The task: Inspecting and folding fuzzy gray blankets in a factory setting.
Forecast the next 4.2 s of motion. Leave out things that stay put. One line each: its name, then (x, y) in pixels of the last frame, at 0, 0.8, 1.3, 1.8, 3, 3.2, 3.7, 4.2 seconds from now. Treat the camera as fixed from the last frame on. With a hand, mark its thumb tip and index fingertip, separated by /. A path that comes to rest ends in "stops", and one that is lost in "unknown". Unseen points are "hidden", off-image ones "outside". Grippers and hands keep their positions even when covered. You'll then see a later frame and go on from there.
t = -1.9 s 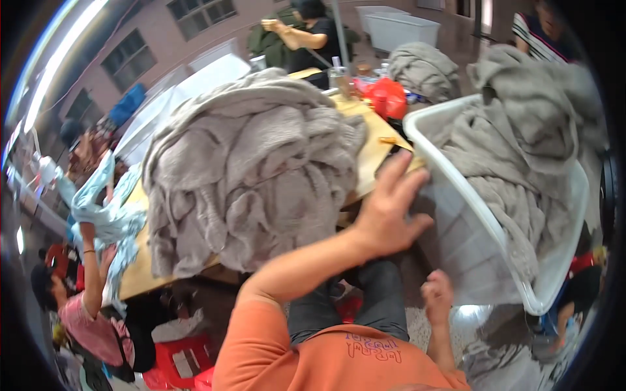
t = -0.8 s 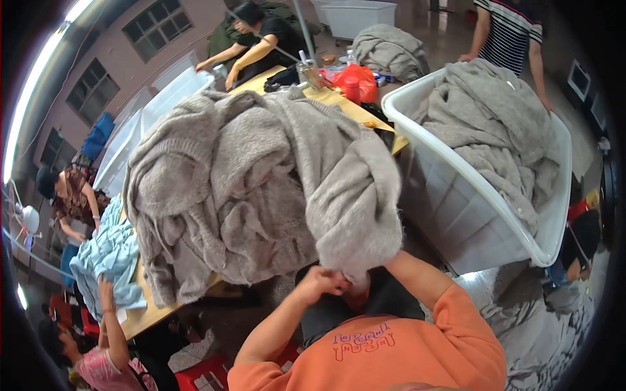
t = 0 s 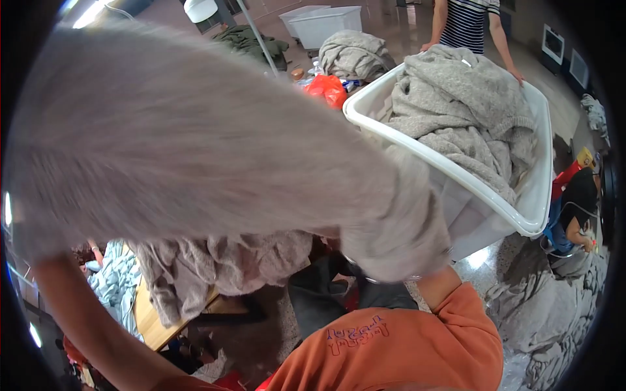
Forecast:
fuzzy gray knit cardigan: (254, 156) (354, 282) (367, 276) (355, 275) (296, 257) stops
left hand: (53, 163)/(48, 140) (301, 311)/(296, 313) (287, 313)/(279, 304) (292, 304)/(290, 296) (315, 301)/(318, 296) (318, 304)/(321, 299) (309, 290)/(309, 286) (318, 292)/(321, 291)
right hand: (343, 195)/(355, 159) (402, 260)/(401, 265) (420, 258)/(423, 254) (374, 300)/(370, 292) (331, 294)/(323, 283) (327, 304)/(322, 294) (334, 308)/(320, 302) (330, 297)/(324, 293)

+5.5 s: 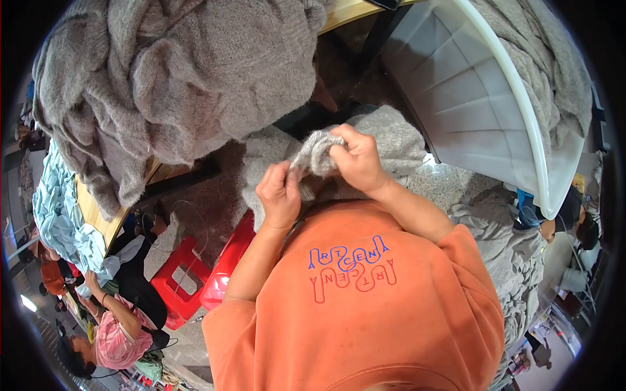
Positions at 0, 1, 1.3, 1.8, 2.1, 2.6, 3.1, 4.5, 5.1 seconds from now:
fuzzy gray knit cardigan: (323, 156) (333, 163) (338, 158) (333, 153) (328, 152) (326, 154) (320, 151) (327, 152) (329, 154)
left hand: (291, 170)/(291, 166) (289, 175)/(296, 171) (313, 175)/(314, 178) (308, 188)/(309, 180) (310, 191)/(309, 188) (302, 184)/(304, 183) (299, 178)/(303, 179) (310, 188)/(311, 183) (310, 195)/(309, 193)
right hand: (331, 147)/(326, 140) (372, 160)/(354, 145) (340, 200)/(329, 195) (319, 188)/(320, 184) (324, 187)/(318, 186) (322, 186)/(318, 183) (324, 174)/(316, 171) (330, 191)/(320, 187) (337, 193)/(324, 186)

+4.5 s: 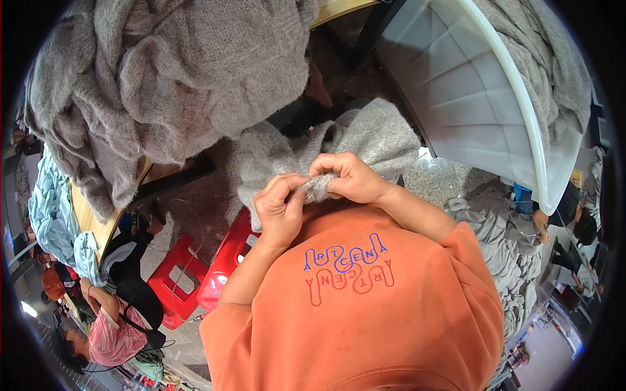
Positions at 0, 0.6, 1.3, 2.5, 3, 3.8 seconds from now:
fuzzy gray knit cardigan: (321, 149) (322, 151) (320, 150) (319, 150) (316, 151) (336, 151)
left hand: (303, 186)/(305, 181) (304, 193)/(303, 191) (310, 188)/(305, 179) (300, 185)/(296, 188) (282, 177)/(282, 173) (295, 199)/(291, 201)
right hand: (324, 189)/(314, 185) (331, 190)/(317, 183) (322, 192)/(316, 189) (317, 187)/(316, 182) (321, 173)/(322, 171) (305, 199)/(315, 195)

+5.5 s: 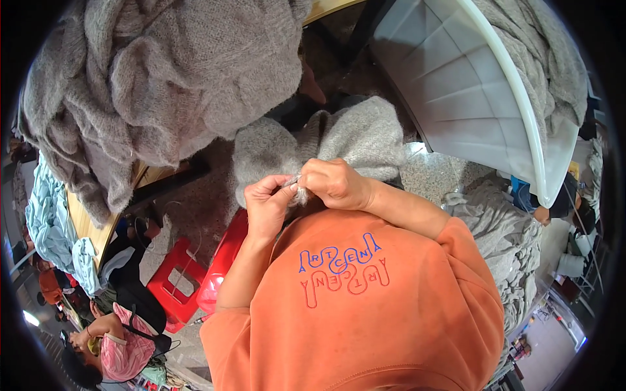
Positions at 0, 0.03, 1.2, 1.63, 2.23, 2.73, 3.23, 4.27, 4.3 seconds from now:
left hand: (295, 186)/(297, 179) (296, 186)/(297, 179) (291, 173)/(292, 172) (296, 182)/(294, 179) (285, 188)/(288, 187) (288, 182)/(288, 182) (298, 179)/(295, 178) (302, 186)/(303, 191) (301, 185)/(303, 191)
right hand: (310, 189)/(307, 187) (311, 190)/(307, 188) (311, 175)/(313, 172) (314, 183)/(319, 184) (305, 182)/(297, 177) (310, 177)/(311, 174) (308, 192)/(300, 181) (316, 191)/(321, 187) (316, 191)/(319, 185)

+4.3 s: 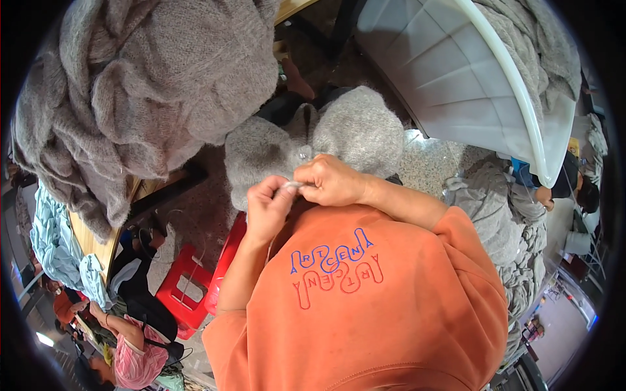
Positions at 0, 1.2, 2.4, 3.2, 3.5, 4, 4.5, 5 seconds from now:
fuzzy gray knit cardigan: (313, 145) (319, 143) (348, 144) (379, 133) (374, 134) (374, 129) (344, 129) (332, 136)
left hand: (289, 184)/(292, 190) (286, 157)/(295, 154) (251, 130)/(269, 126) (314, 155)/(316, 160) (308, 159)/(309, 154) (310, 164)/(310, 159) (318, 166)/(318, 163) (323, 161)/(318, 161)
right hand: (305, 189)/(308, 182) (335, 180)/(340, 163) (377, 143)/(371, 125) (332, 173)/(333, 169) (325, 168)/(326, 163) (326, 163)/(319, 158) (342, 171)/(344, 167) (344, 167)/(350, 168)

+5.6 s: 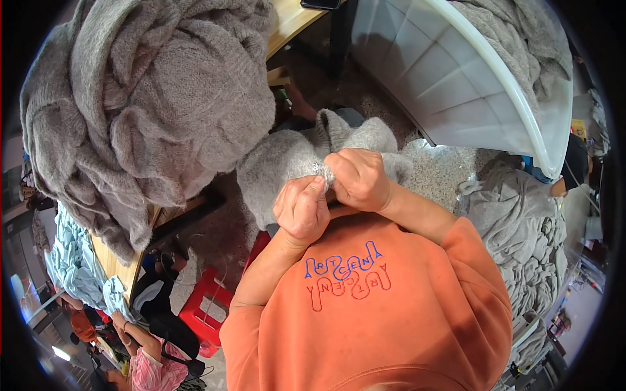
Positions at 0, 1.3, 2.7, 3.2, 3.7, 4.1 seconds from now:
fuzzy gray knit cardigan: (313, 158) (524, 1) stops
fuzzy gray knit cardigan: hidden (112, 8) hidden (309, 142) (304, 167) (323, 171)
left hand: (321, 181)/(319, 181) (393, 95)/(394, 61) unknown
right hand: (335, 173)/(334, 167) (372, 172)/(369, 153) (346, 193)/(340, 177) (357, 148)/(336, 136) (424, 141)/(422, 129) (354, 155)/(347, 130)

